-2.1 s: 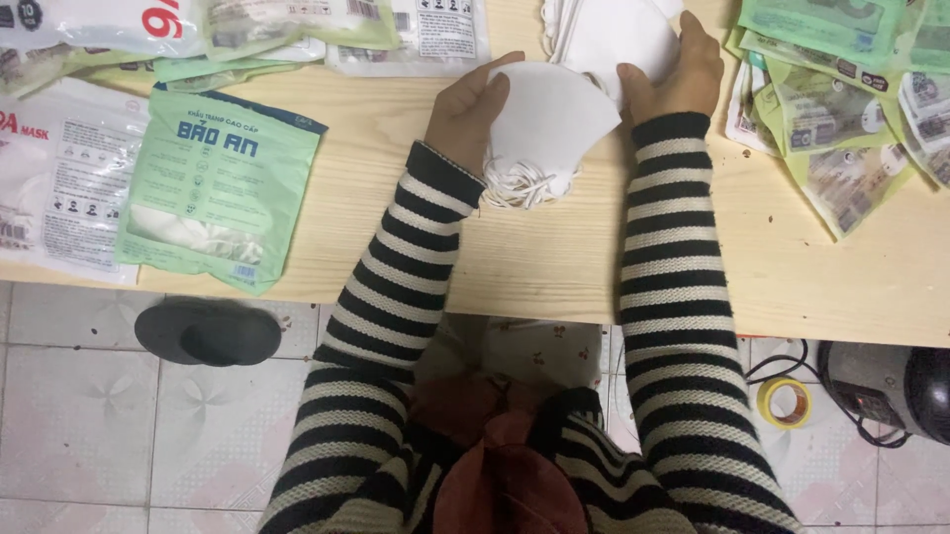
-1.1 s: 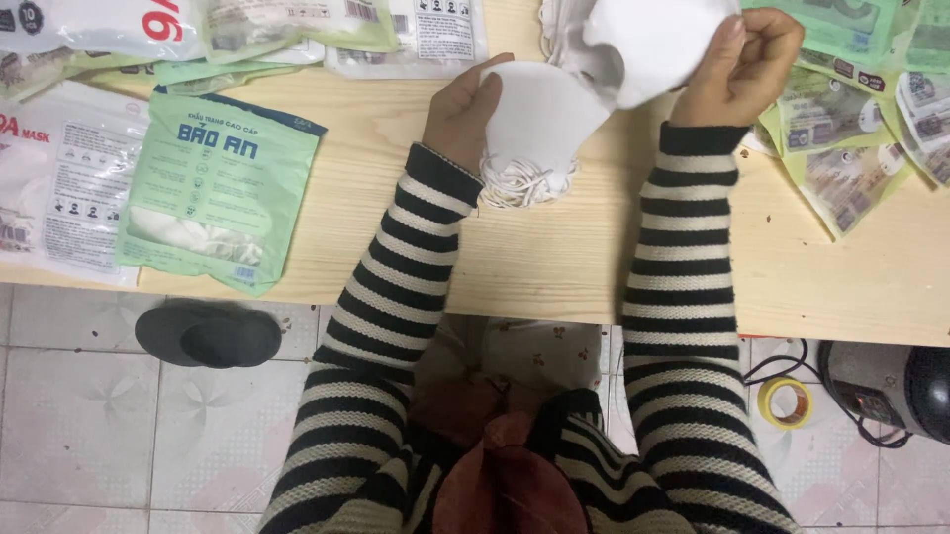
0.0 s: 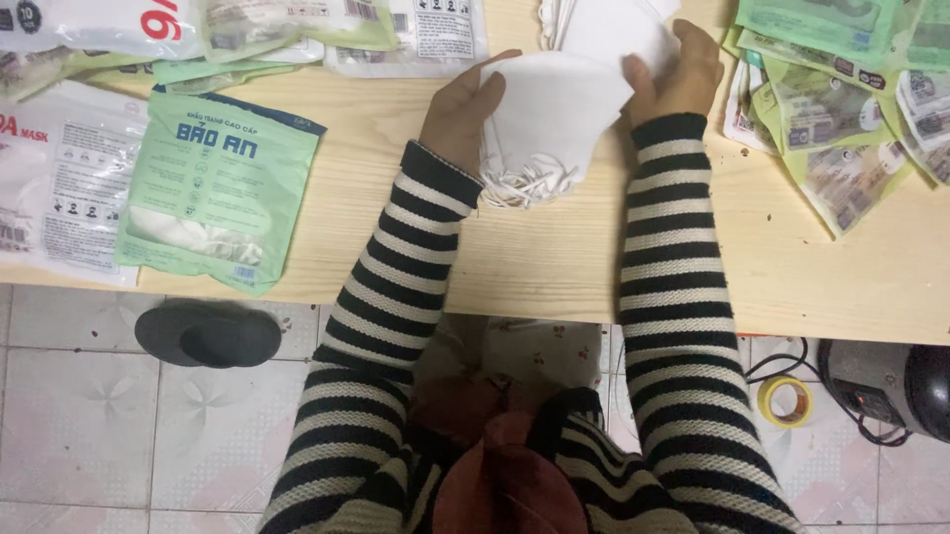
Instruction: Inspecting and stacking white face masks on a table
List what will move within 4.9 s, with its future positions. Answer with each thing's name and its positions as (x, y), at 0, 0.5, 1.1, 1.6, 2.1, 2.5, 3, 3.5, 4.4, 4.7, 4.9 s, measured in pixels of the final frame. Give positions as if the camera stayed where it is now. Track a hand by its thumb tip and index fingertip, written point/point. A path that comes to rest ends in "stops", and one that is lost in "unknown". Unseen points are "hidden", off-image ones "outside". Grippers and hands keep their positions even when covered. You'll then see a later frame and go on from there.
stack of white face masks: (546, 122) (545, 122) (544, 122) (514, 123) (538, 121) (519, 77) (442, 72) (459, 71) (528, 102) (518, 103) (517, 104)
white face mask: (612, 30) (614, 34) (621, 34) (596, 79) (547, 103) hidden hidden hidden hidden hidden hidden
small pile of white face masks: hidden hidden hidden hidden hidden (525, 178) (524, 137) (597, 53) hidden hidden hidden
white face mask: hidden hidden hidden hidden hidden hidden hidden hidden (670, 38) (635, 64) (645, 68)
left hand: (501, 78)/(515, 54) (500, 79)/(514, 55) (500, 79)/(513, 56) (497, 77)/(511, 52) (485, 57)/(510, 44) (449, 40)/(415, 51) (397, 32)/(420, 15) (415, 34)/(449, 15) (486, 65)/(499, 48) (481, 66)/(491, 49) (479, 69)/(486, 49)
right hand: (635, 59)/(678, 26) (659, 59)/(664, 43) (685, 24)/(691, 48) (648, 48)/(660, 54) (597, 62)/(605, 77) (622, 39)/(615, 80) (538, 143)/(568, 84) (632, 54)/(650, 31) (728, 16)/(722, 23) (689, 33)/(701, 35) (700, 36)/(707, 45)

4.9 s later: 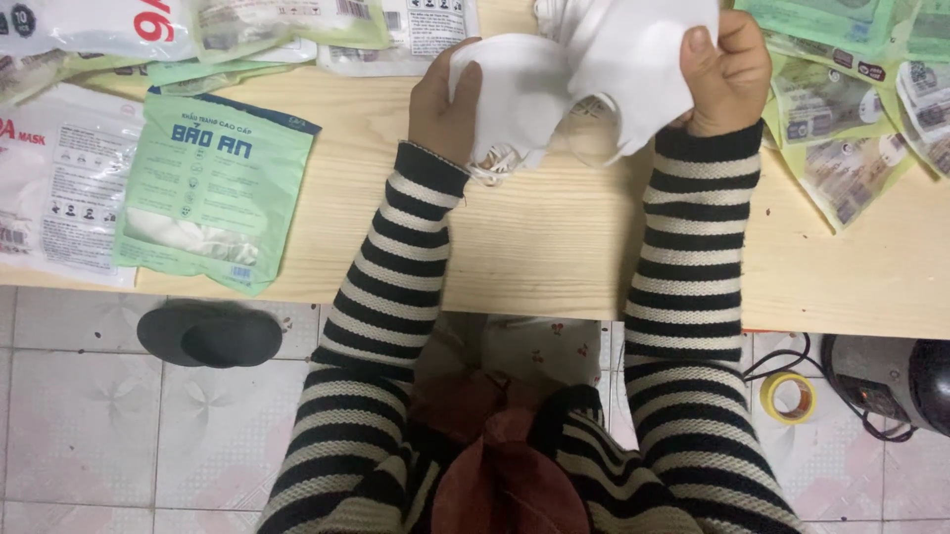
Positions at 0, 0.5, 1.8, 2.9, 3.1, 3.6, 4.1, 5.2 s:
stack of white face masks: (511, 101) (518, 113) (529, 114) (535, 120) (535, 119) (508, 121) (529, 124) (539, 117)
white face mask: (638, 62) (554, 94) hidden hidden hidden hidden hidden hidden
white face mask: hidden hidden (627, 25) (624, 45) (634, 38) (580, 89) (543, 97) hidden
left hand: (471, 66)/(478, 46) (473, 57)/(499, 45) (503, 77)/(502, 52) (504, 92)/(518, 58) (504, 92)/(515, 61) (489, 78)/(501, 53) (493, 70)/(511, 55) (497, 97)/(486, 22)
right hand: (693, 28)/(700, 38) (587, 64)/(594, 68) (565, 72)/(572, 70) (654, 63)/(682, 18) (697, 24)/(697, 30) (630, 53)/(639, 48) (592, 63)/(602, 65) (639, 38)/(642, 46)

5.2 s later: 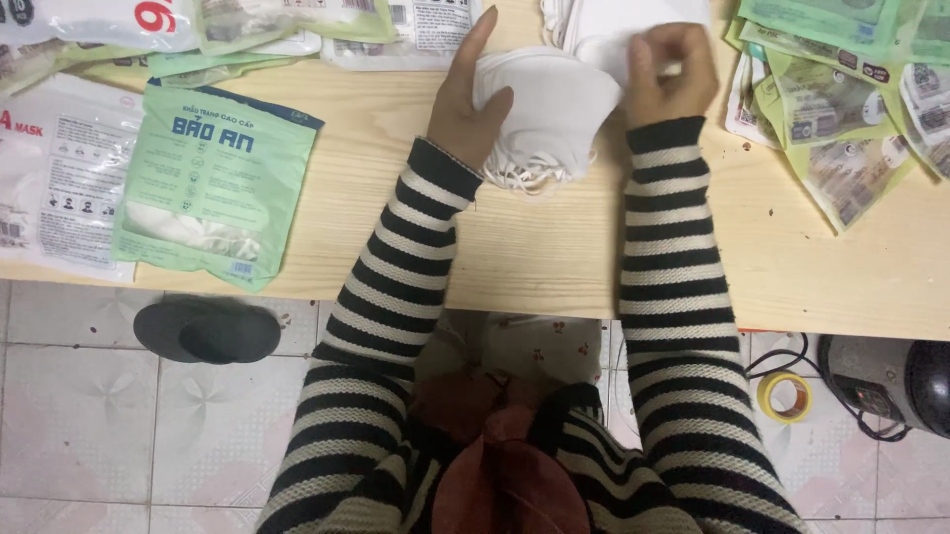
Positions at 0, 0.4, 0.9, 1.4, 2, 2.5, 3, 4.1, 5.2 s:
stack of white face masks: (543, 113) (549, 120) (536, 117) (530, 124) (526, 117) (546, 109) (531, 84) (531, 113) (530, 112)
white face mask: (616, 30) (627, 36) (654, 39) (565, 87) (569, 84) (553, 97) hidden hidden hidden
white face mask: hidden hidden hidden hidden hidden (619, 20) (640, 41) (615, 39) (665, 29)
left hand: (502, 92)/(492, 16) (516, 101)/(535, 81) (501, 102)/(526, 93) (501, 53)/(513, 54) (494, 61)/(513, 52) (507, 66)/(524, 47) (468, 48)/(487, 34) (486, 67)/(504, 68) (483, 66)/(500, 76)
right hand: (646, 34)/(649, 42) (645, 64)/(697, 17) (736, 18)/(733, 22) (617, 62)/(627, 59) (638, 54)/(644, 49) (601, 58)/(609, 64) (644, 37)/(678, 18) (643, 53)/(668, 42) (756, 3)/(752, 8)

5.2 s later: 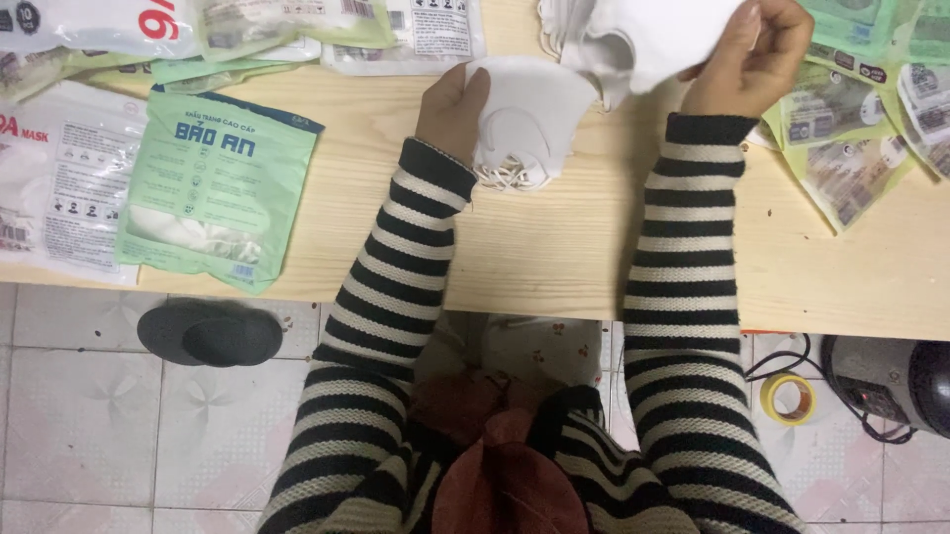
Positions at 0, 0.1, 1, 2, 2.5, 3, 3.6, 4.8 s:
stack of white face masks: (528, 116) (529, 116) (524, 113) (537, 110) (532, 113) (532, 113) (430, 68) (523, 111)
white face mask: (661, 33) (662, 41) (528, 96) hidden hidden hidden hidden hidden
white face mask: hidden hidden (617, 25) (621, 34) (653, 40) (539, 98) hidden hidden
left hand: (481, 71)/(499, 80) (482, 71)/(491, 89) (474, 61)/(479, 55) (492, 71)/(509, 62) (486, 71)/(502, 66) (486, 61)/(513, 61) (393, 35)/(407, 31) (487, 74)/(495, 67)
right hand: (751, 5)/(747, 11) (733, 5)/(738, 13) (586, 64)/(590, 69) (632, 53)/(691, 0) (719, 9)/(730, 19) (580, 67)/(587, 70) (524, 98)/(550, 69) (689, 20)/(701, 26)

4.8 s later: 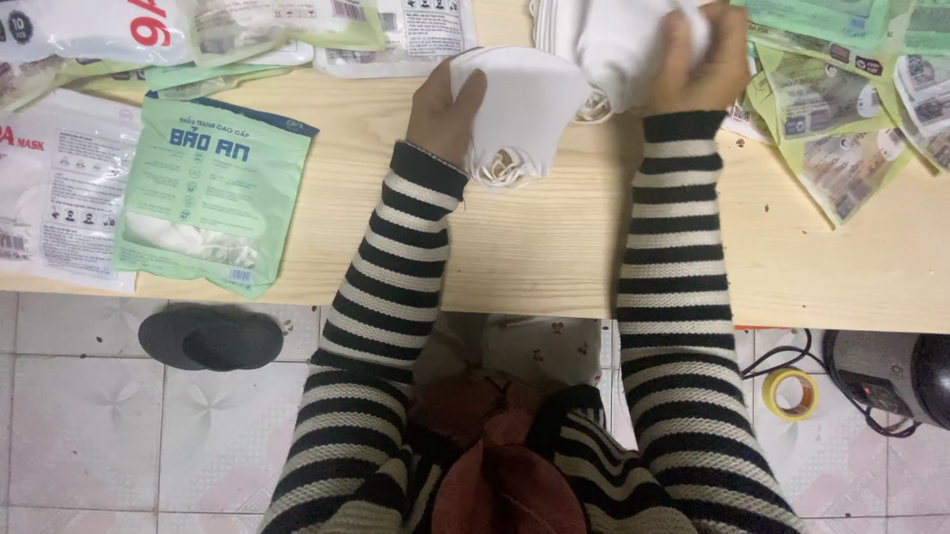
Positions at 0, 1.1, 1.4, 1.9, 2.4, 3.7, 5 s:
white face mask: (638, 44) (535, 100) (562, 67) (521, 102) hidden hidden hidden
white face mask: hidden hidden hidden (611, 28) (606, 32) (617, 43) (557, 105)
left hand: (479, 73)/(488, 66) (479, 60)/(506, 63) (464, 56)/(488, 55) (471, 53)/(497, 57) (493, 83)/(503, 68) (491, 85)/(501, 71) (484, 72)/(498, 63)
right hand: (681, 14)/(694, 21) (561, 68)/(573, 77) (627, 37)/(612, 32) (559, 70)/(555, 84) (613, 58)/outside (668, 40)/(678, 5) (591, 75)/(597, 81)

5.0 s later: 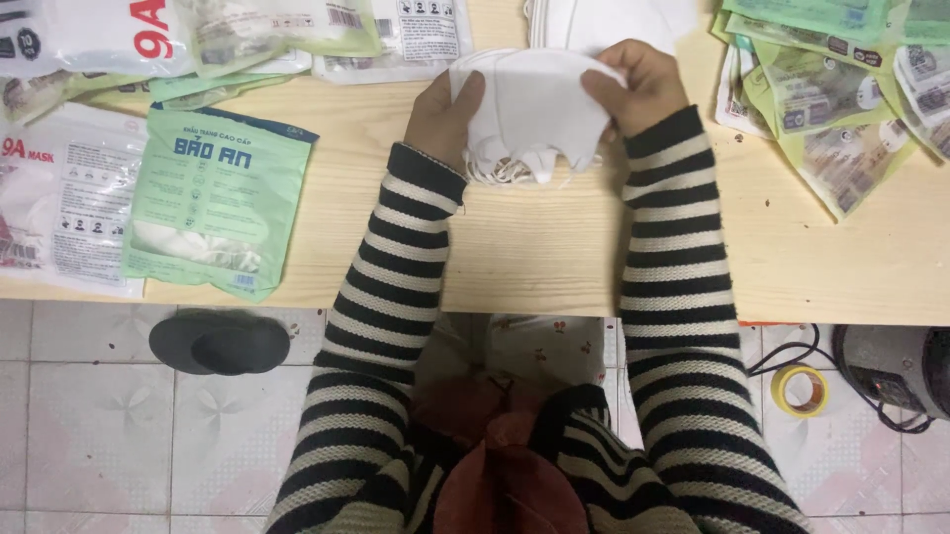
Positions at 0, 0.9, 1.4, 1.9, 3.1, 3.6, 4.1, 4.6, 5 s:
stack of white face masks: (520, 113) (536, 135) (523, 135) (522, 141) (566, 165) (531, 151) (534, 151) (528, 149) (537, 152)
white face mask: (612, 21) (613, 31) (662, 15) (528, 129) hidden hidden hidden hidden hidden
white face mask: hidden hidden hidden hidden (623, 29) (623, 29) (600, 38) (638, 29) (549, 137)
left hand: (479, 73)/(493, 64) (507, 105)/(516, 80) (493, 101)/(501, 86) (499, 104)/(495, 81) (536, 127)/(561, 118) (513, 129)/(518, 116) (507, 124)/(514, 105) (499, 125)/(509, 107) (496, 115)/(514, 107)
right hand: (586, 73)/(592, 79) (610, 63)/outside (722, 5)/(724, 8) (577, 96)/(574, 94) (599, 137)/(572, 128) (578, 107)/(586, 127) (617, 71)/(665, 4) (672, 26)/(684, 32) (574, 121)/(584, 113)

